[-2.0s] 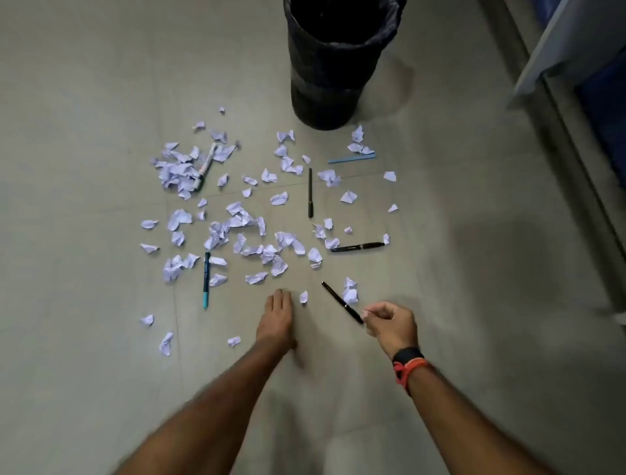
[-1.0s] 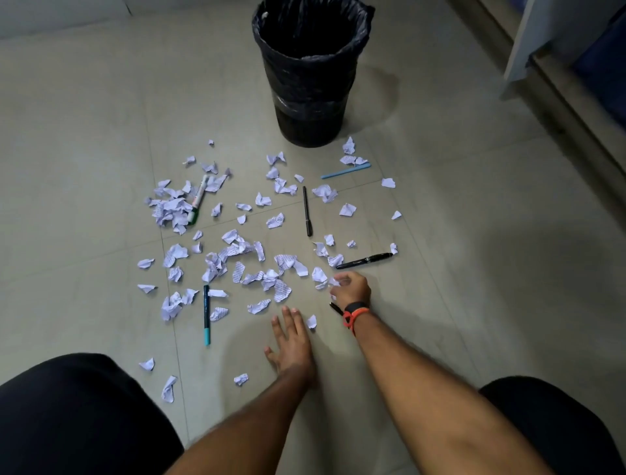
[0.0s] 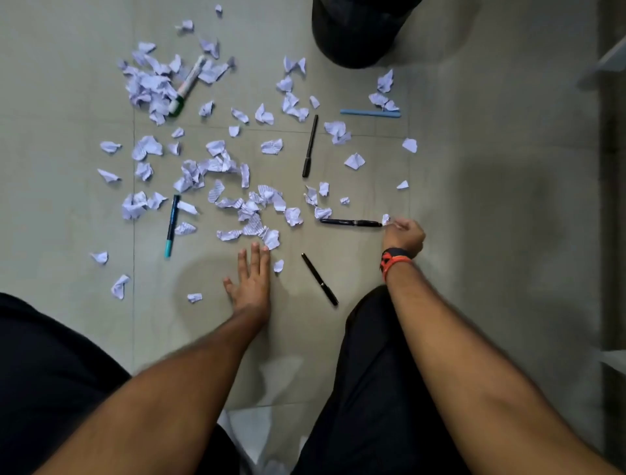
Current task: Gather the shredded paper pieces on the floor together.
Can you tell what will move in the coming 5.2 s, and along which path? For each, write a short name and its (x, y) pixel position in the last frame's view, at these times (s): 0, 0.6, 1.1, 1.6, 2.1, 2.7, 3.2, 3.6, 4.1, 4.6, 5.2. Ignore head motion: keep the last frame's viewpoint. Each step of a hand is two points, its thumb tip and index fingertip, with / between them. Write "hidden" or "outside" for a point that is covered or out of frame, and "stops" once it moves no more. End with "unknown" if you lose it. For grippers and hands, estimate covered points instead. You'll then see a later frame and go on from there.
shredded white paper pieces: (235, 186) (242, 185) (247, 185) (251, 178) (252, 180) (259, 183) (260, 185) (259, 184) (256, 182) stops
thick black pen with silver trim: (351, 223) (356, 242) (353, 223) stops
slim black pen: (310, 146) (310, 146) (310, 146) (310, 146) (310, 146) (309, 147) (301, 169) stops
left hand: (255, 286)/(263, 248) (269, 251)/(243, 202) (260, 251)/(248, 185) (253, 249)/(252, 184) (253, 249)/(253, 183) stops
right hand: (387, 220)/(391, 220) (325, 193)/(326, 184) (398, 174)/(401, 150) (393, 153)/(378, 136) (390, 185)/(395, 173) (325, 162)/(321, 164) (389, 106)/(396, 92) (354, 99)/(359, 94) (365, 96)/(360, 87) (356, 110)/(364, 107) (308, 88)/(307, 62)

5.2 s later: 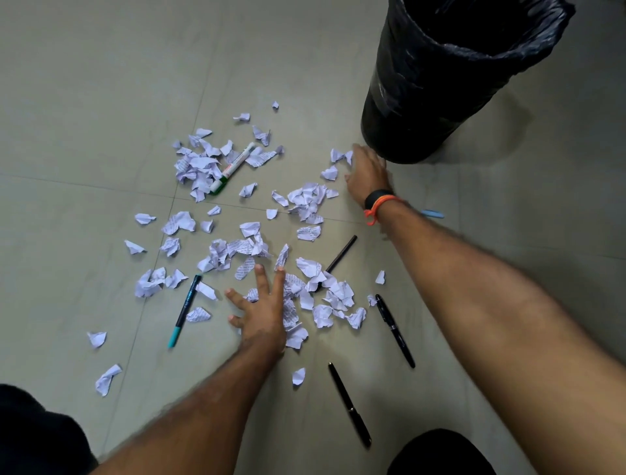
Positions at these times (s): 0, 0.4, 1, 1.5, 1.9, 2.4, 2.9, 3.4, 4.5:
shredded white paper pieces: (284, 264) (273, 250) (277, 258) (277, 271) (281, 273) (282, 276) (283, 271) (270, 276) (268, 272)
slim black pen: (338, 258) (338, 258) (338, 258) (338, 258) (338, 258) (338, 258) (375, 257) stops
left hand: (270, 342)/(280, 268) (264, 337)/(281, 268) (269, 342)/(281, 268) (276, 344)/(271, 296) (286, 331)/(289, 299) (287, 342)/(268, 316) (271, 354)/(277, 312) (212, 395)/(171, 388) (131, 373)/(75, 407)
right hand: (353, 179)/(354, 155) (300, 224)/(285, 212) (364, 256)/(347, 238) (343, 307)/(328, 292) (393, 331)/(387, 324) (338, 316)/(327, 310) (380, 272)/(374, 250) (335, 316)/(331, 289) (257, 363)/(273, 356)

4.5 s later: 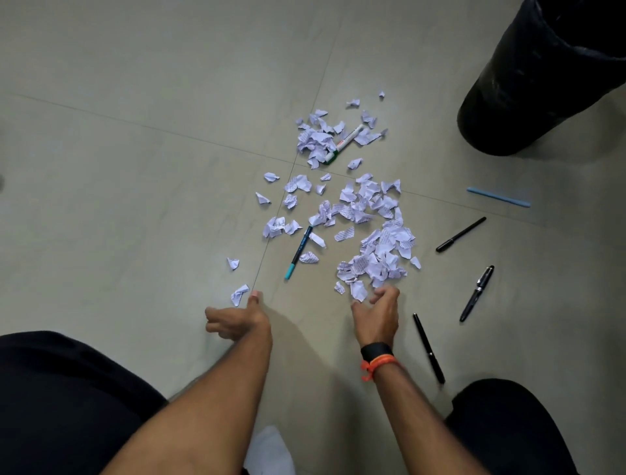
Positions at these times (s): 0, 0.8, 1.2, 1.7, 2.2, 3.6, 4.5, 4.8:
shredded white paper pieces: (372, 230) (367, 217) (370, 222) (369, 221) (368, 214) (351, 211) (370, 204) (355, 223)
left hand: (259, 292)/(217, 310) (270, 227)/(266, 223) (287, 224)/(266, 216) (268, 244)/(248, 228) (271, 241)/(233, 214) (258, 242)/(240, 198) (270, 243)/(241, 198) (272, 244)/(241, 197)
right hand: (358, 300)/(374, 296) (349, 266)/(341, 255) (322, 258)/(315, 249) (337, 245)/(319, 237) (305, 232)/(292, 226) (288, 150)/(296, 140) (301, 198)/(296, 198) (304, 157)/(297, 154)

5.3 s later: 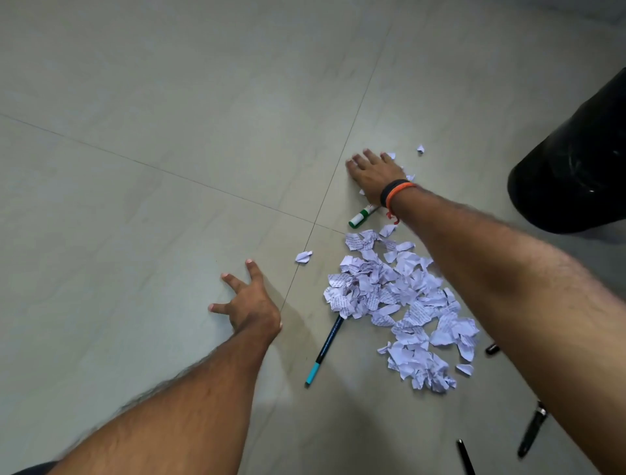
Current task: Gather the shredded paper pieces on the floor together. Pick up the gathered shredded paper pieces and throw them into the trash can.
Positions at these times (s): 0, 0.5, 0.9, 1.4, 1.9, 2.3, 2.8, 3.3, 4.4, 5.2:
shredded white paper pieces: (403, 299) (402, 300) (400, 304) (404, 298) (400, 298) (400, 294) (399, 294) (391, 303) (411, 323) outside
white marker with green cap: (366, 214) (366, 214) (366, 214) (366, 214) (377, 207) stops
left hand: (274, 324)/(246, 261) (280, 325)/(247, 261) (282, 326)/(247, 261) (281, 327)/(248, 262) (281, 326)/(248, 262) (280, 327)/(249, 263) (279, 329)/(255, 265) (294, 312)/(262, 268) (390, 298)/(392, 285) outside
right hand: (366, 180)/(353, 156) (410, 170)/(410, 141) (424, 172)/(408, 150) (434, 203)/(416, 185) (432, 201)/(417, 194) (458, 220)/(433, 194) (430, 232)/(416, 231) (421, 266)/(401, 249) (454, 325)/(435, 308) outside

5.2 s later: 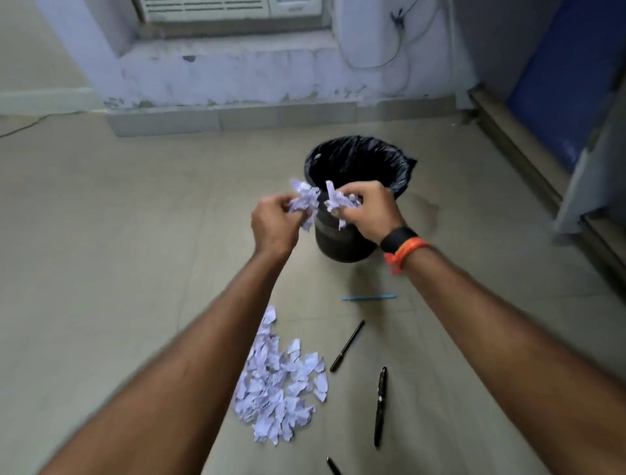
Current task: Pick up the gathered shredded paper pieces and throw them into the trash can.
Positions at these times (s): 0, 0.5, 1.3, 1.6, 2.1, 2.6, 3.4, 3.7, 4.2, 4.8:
shredded white paper pieces: (321, 203) (352, 189) (276, 372) (272, 375) (268, 368) (272, 368) (324, 197) (358, 168) (273, 365) (273, 365)
left hand: (309, 209)/(304, 206) (342, 177)/(331, 156) (273, 397)/(240, 367) (284, 430)/(234, 360) (260, 408)/(257, 371) (233, 387)/(243, 381) (299, 208)/(291, 205) (340, 175)/(330, 168) (336, 154)/(339, 149) (288, 308)/(289, 297)
right hand: (332, 211)/(336, 201) (358, 174)/(363, 158) (297, 402)/(313, 365) (285, 422)/(300, 362) (276, 402)/(269, 371) (287, 382)/(302, 386) (336, 207)/(352, 211) (357, 184)/(364, 175) (374, 173)/(371, 168) (328, 278)/(321, 275)

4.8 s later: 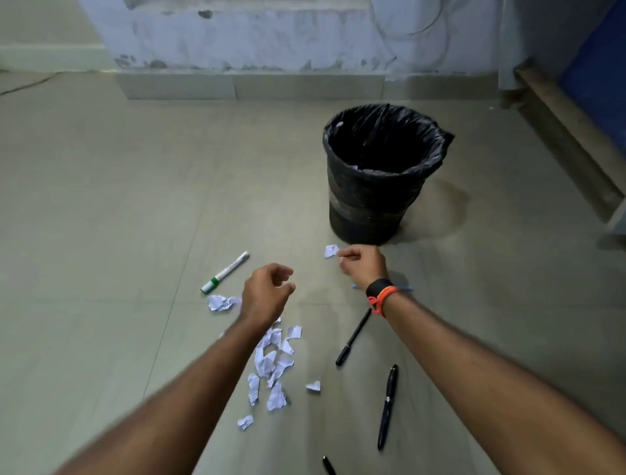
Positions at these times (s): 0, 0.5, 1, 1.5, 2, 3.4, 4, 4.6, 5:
shredded white paper pieces: (270, 357) (259, 338) (256, 344) (257, 352) (249, 351) (364, 143) (265, 383) (256, 360) (256, 361)
left hand: (294, 289)/(295, 278) (217, 332)/(221, 314) (224, 329)/(237, 296) (234, 386)/(252, 308) (235, 364)/(234, 354) (361, 132)/(364, 125) (326, 220)/(332, 211) (264, 387)/(255, 349) (254, 383)/(252, 344)
right hand: (341, 261)/(333, 257) (318, 296)/(299, 270) (286, 306)/(267, 295) (270, 372)/(257, 313) (266, 362)/(265, 355) (397, 140)/(395, 130) (344, 222)/(342, 219) (326, 270)/(318, 254) (287, 325)/(271, 311)

